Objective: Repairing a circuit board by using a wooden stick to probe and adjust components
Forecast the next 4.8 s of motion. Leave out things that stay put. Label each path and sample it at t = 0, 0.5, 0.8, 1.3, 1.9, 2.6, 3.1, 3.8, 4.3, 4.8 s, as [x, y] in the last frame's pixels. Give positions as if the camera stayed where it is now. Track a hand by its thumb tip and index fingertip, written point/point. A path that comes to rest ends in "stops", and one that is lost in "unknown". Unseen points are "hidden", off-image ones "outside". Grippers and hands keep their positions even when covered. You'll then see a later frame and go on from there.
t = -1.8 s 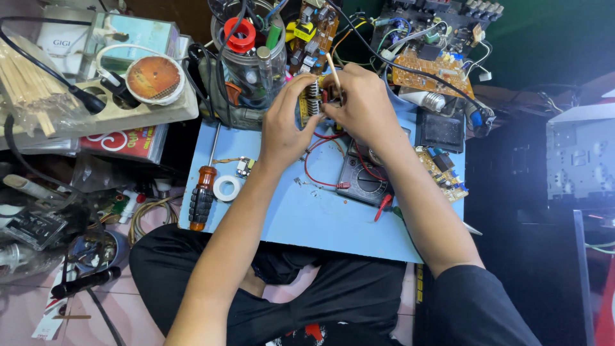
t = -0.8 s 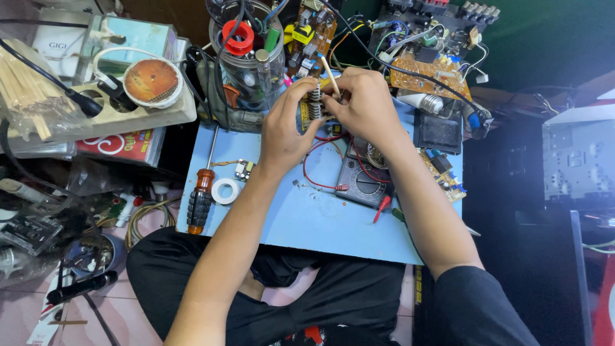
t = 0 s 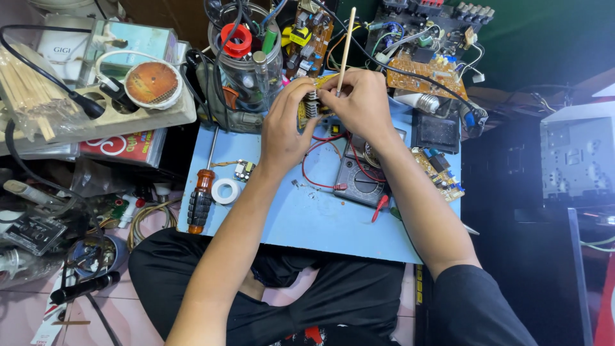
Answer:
thin wooden stick tool: [343, 67] [357, 72] [349, 82] [345, 82] [339, 88] [346, 87] [349, 82] [340, 81] stops
right hand: [324, 90]/[323, 88] [337, 85]/[330, 83] [328, 91]/[324, 90] [325, 86]/[320, 85] [318, 95]/[316, 94] [325, 96]/[322, 94] [326, 92]/[321, 92] [318, 87]/[316, 92] [319, 92]/[320, 91] [322, 90]/[318, 88]

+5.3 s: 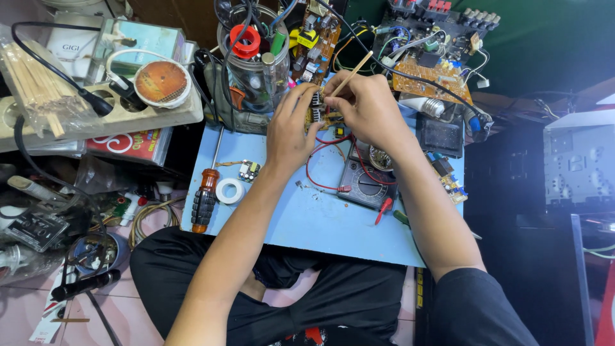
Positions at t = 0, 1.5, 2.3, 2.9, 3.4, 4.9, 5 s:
thin wooden stick tool: [344, 82] [349, 83] [354, 82] [356, 82] [368, 72] [361, 75] [362, 74]
right hand: [328, 100]/[326, 98] [329, 85]/[323, 82] [340, 80]/[336, 81] [334, 82]/[331, 84] [356, 77]/[358, 92] [345, 85]/[341, 92] [346, 84]/[344, 92]

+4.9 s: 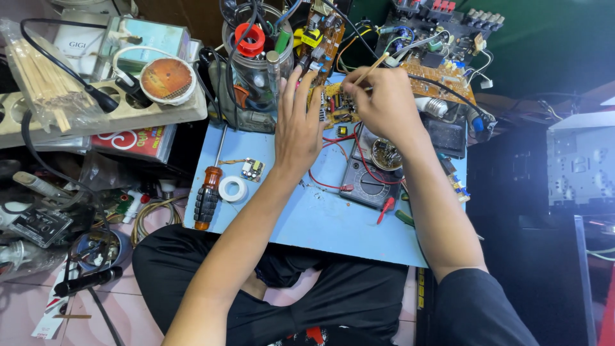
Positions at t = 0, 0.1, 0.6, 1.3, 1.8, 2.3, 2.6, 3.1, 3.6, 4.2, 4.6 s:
thin wooden stick tool: [365, 75] [366, 74] [362, 76] [367, 77] [365, 76] [368, 70] [376, 67] [375, 67] stops
right hand: [349, 84]/[345, 92] [350, 83]/[347, 91] [349, 85]/[345, 90] [347, 88]/[348, 99] [344, 91]/[343, 91] [356, 77]/[348, 78] [361, 74]/[352, 80] [356, 82]/[358, 102] [353, 72]/[351, 91] [349, 74]/[351, 89] [348, 75]/[354, 91]

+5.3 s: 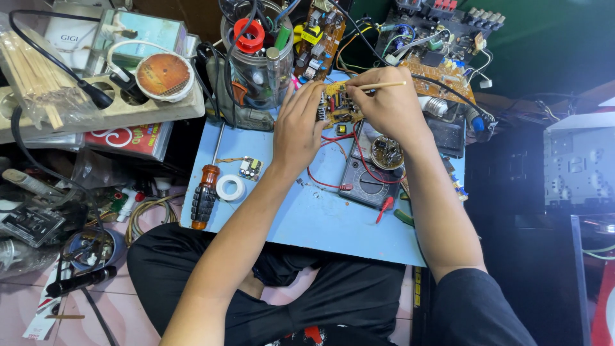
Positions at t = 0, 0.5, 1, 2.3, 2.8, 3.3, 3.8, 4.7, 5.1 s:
thin wooden stick tool: [370, 86] [368, 84] [374, 84] [368, 84] [371, 50] [370, 122] [366, 122] [364, 118] [365, 116]
right hand: [353, 89]/[345, 82] [351, 84]/[343, 80] [357, 82]/[353, 86] [350, 79]/[341, 76] [361, 72]/[362, 55] [377, 135]/[375, 117] [369, 131]/[367, 108] [352, 113]/[358, 99] [356, 112]/[356, 104]

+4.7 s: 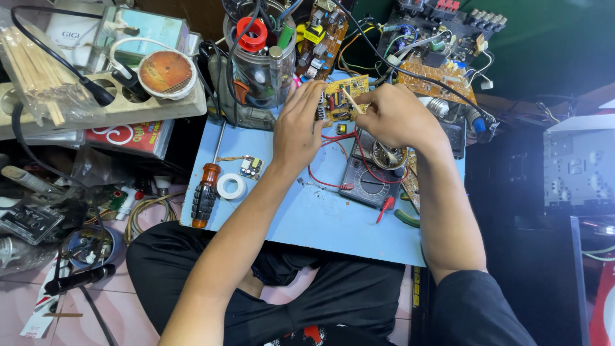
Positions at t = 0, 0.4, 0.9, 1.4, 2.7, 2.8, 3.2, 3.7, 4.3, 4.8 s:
thin wooden stick tool: [365, 117] [367, 115] [372, 110] [375, 86] [381, 70] [379, 71] [379, 69] [380, 69] [366, 117] [365, 115]
right hand: [354, 112]/[359, 99] [357, 112]/[358, 103] [363, 106]/[352, 102] [367, 87]/[374, 95] [368, 70]/[361, 73] [365, 72]/[357, 76] [366, 69]/[355, 69] [367, 68]/[357, 64] [364, 113]/[358, 101] [360, 111]/[354, 98]

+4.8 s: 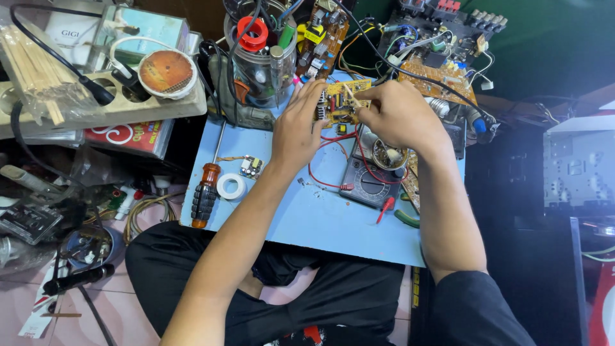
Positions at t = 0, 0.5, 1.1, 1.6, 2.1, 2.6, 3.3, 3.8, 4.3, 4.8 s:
thin wooden stick tool: [365, 115] [369, 117] [374, 110] [376, 108] [387, 44] [379, 58] [380, 58] [374, 58] stops
right hand: [360, 111]/[355, 98] [362, 113]/[358, 101] [368, 103]/[356, 95] [370, 100]/[356, 95] [380, 56]/[376, 56] [365, 64]/[371, 64] [367, 64]/[369, 65] [369, 63]/[361, 63] stops

